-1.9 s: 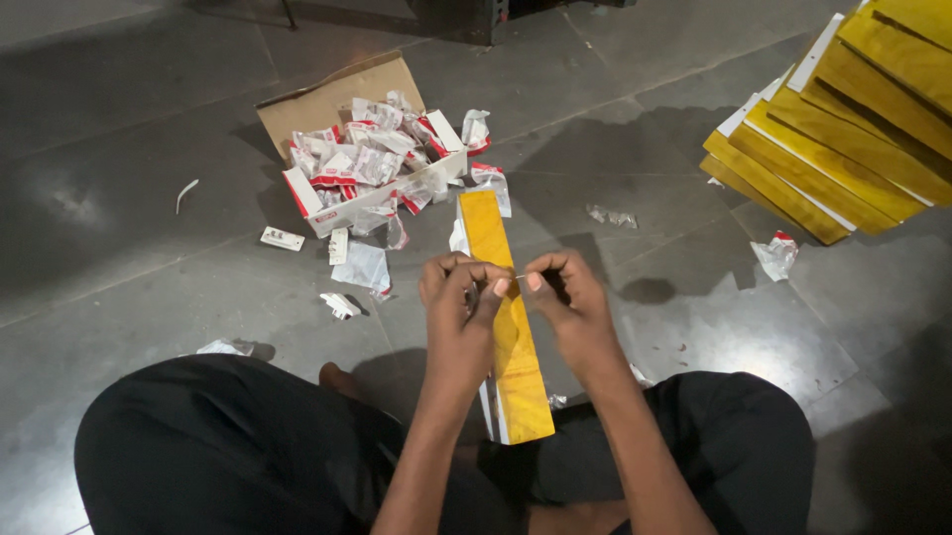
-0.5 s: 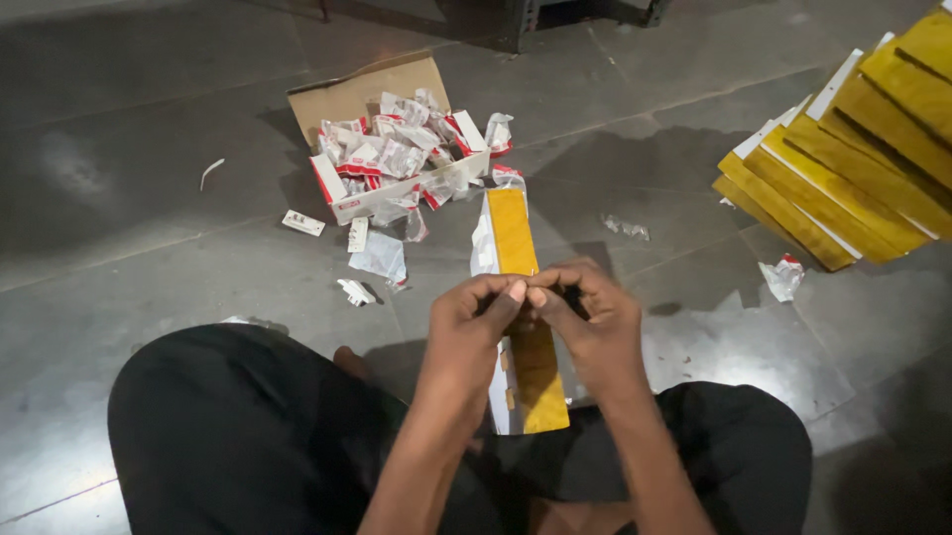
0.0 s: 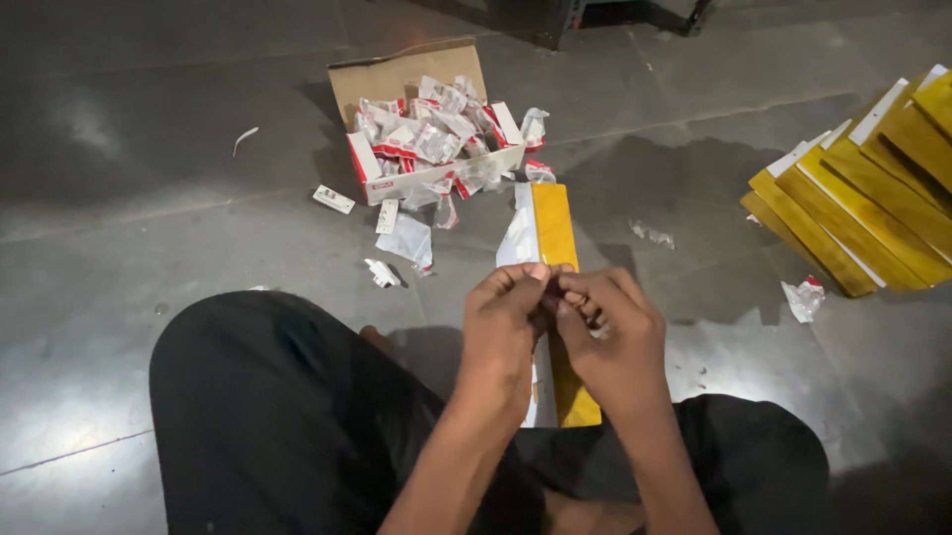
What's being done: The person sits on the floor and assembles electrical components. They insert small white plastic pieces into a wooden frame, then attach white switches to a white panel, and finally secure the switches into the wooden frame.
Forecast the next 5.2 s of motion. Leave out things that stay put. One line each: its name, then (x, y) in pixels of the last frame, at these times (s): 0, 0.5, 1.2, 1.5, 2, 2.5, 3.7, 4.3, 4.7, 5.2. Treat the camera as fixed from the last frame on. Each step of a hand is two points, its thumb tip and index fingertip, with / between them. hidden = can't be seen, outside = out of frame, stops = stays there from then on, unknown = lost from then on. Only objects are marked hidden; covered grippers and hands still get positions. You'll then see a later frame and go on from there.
small metal screw: (547, 270) (554, 266) hidden hidden hidden hidden (526, 269) stops
left hand: (540, 271)/(552, 276) (549, 274)/(561, 279) (504, 295)/(512, 278) (514, 285)/(516, 275) (509, 286)/(512, 274) (516, 276)/(510, 275) (523, 282)/(518, 276) stops
right hand: (565, 306)/(564, 283) (567, 309)/(573, 297) (586, 291)/(581, 290) (576, 293)/(569, 288) (553, 293)/(554, 280) (547, 290)/(549, 270) (542, 293)/(546, 270) (549, 291)/(546, 281) stops

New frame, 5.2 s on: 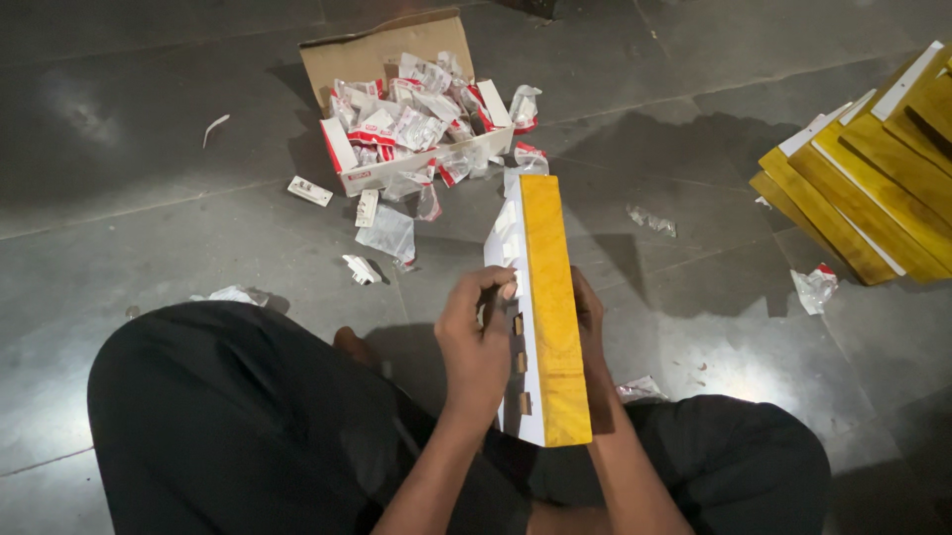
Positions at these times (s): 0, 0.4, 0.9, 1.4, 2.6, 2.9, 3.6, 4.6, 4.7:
white switchboard with yellow wooden frame: (537, 309) (534, 310) (537, 312) (538, 313) (572, 304) (570, 295) (579, 304) (575, 301) (567, 293)
small metal screw: (513, 273) (514, 276) (515, 280) (520, 282) (593, 275) (591, 270) hidden (569, 265) (564, 268)
left hand: (505, 293)/(504, 278) (503, 298)/(501, 283) (510, 294)/(507, 283) (514, 297)/(512, 285) (584, 280)/(582, 269) (582, 278)/(584, 264) (581, 306)/(587, 271) (554, 280)/(560, 266) (559, 280)/(556, 275)
right hand: (537, 296)/(534, 280) (538, 297)/(535, 281) (538, 297)/(536, 278) (559, 291)/(546, 279) (665, 270)/(654, 270) (663, 267)/(639, 275) (678, 279)/(679, 274) (678, 269)/(665, 274) (659, 274)/(642, 276)

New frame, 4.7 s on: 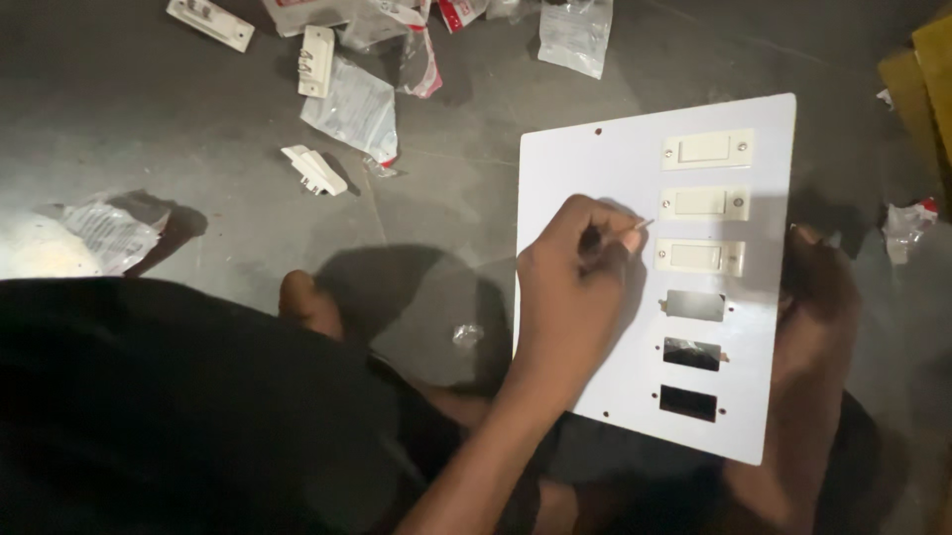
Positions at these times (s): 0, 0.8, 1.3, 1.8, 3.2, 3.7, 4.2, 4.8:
white switchboard with yellow wooden frame: (649, 272) (627, 256) (586, 250) (575, 247) (587, 231) (577, 254) (590, 228) (589, 248)
left hand: (631, 243)/(630, 235) (667, 271)/(667, 218) (629, 287)/(644, 224) (628, 269)/(644, 228) (633, 263)/(639, 226) (634, 251)/(618, 225) (664, 278)/(661, 241) (675, 301)/(667, 235)
right hand: (796, 251)/(758, 246) (746, 235)/(710, 224) (707, 250)/(696, 260) (699, 258)/(695, 258) (709, 269)/(684, 277) (733, 311)/(711, 320) (708, 270)/(707, 265) (704, 274)/(661, 262)

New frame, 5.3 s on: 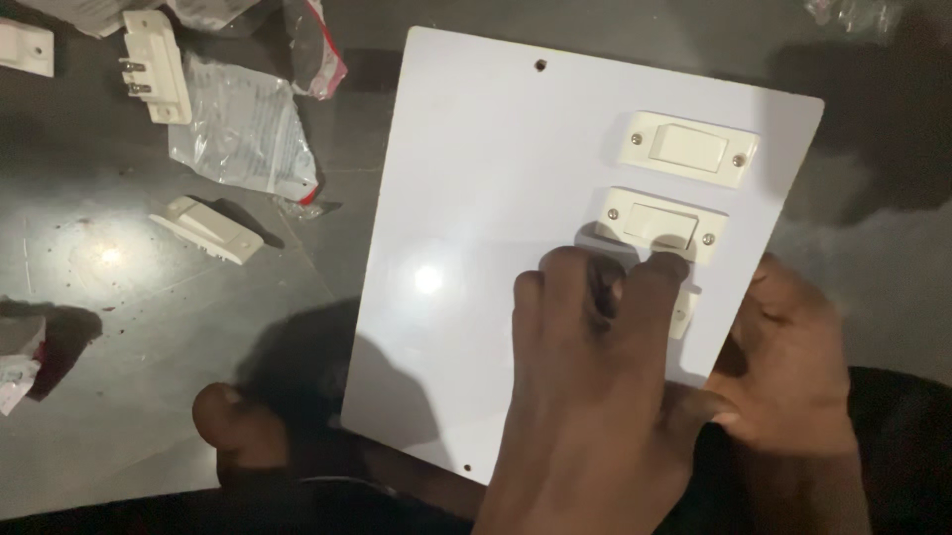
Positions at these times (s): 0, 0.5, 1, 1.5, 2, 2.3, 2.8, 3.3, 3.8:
white switchboard with yellow wooden frame: (553, 282) (547, 280) (557, 276) (549, 278) (550, 275) (561, 279) (551, 297) (510, 388) (532, 395)
left hand: (709, 405)/(678, 254) (699, 397)/(670, 265) (691, 396)/(674, 257) (694, 395)/(665, 256) (704, 397)/(667, 258) (663, 356)/(685, 279) (654, 348)/(666, 264) (540, 342)/(563, 266) (640, 400)/(617, 379)
right hand: (713, 305)/(690, 266) (686, 289)/(670, 255) (722, 278)/(681, 255) (720, 270)/(670, 261) (715, 277)/(680, 264) (740, 255)/(677, 246) (713, 248)/(700, 233) (642, 293)/(629, 232) (830, 292)/(842, 280)

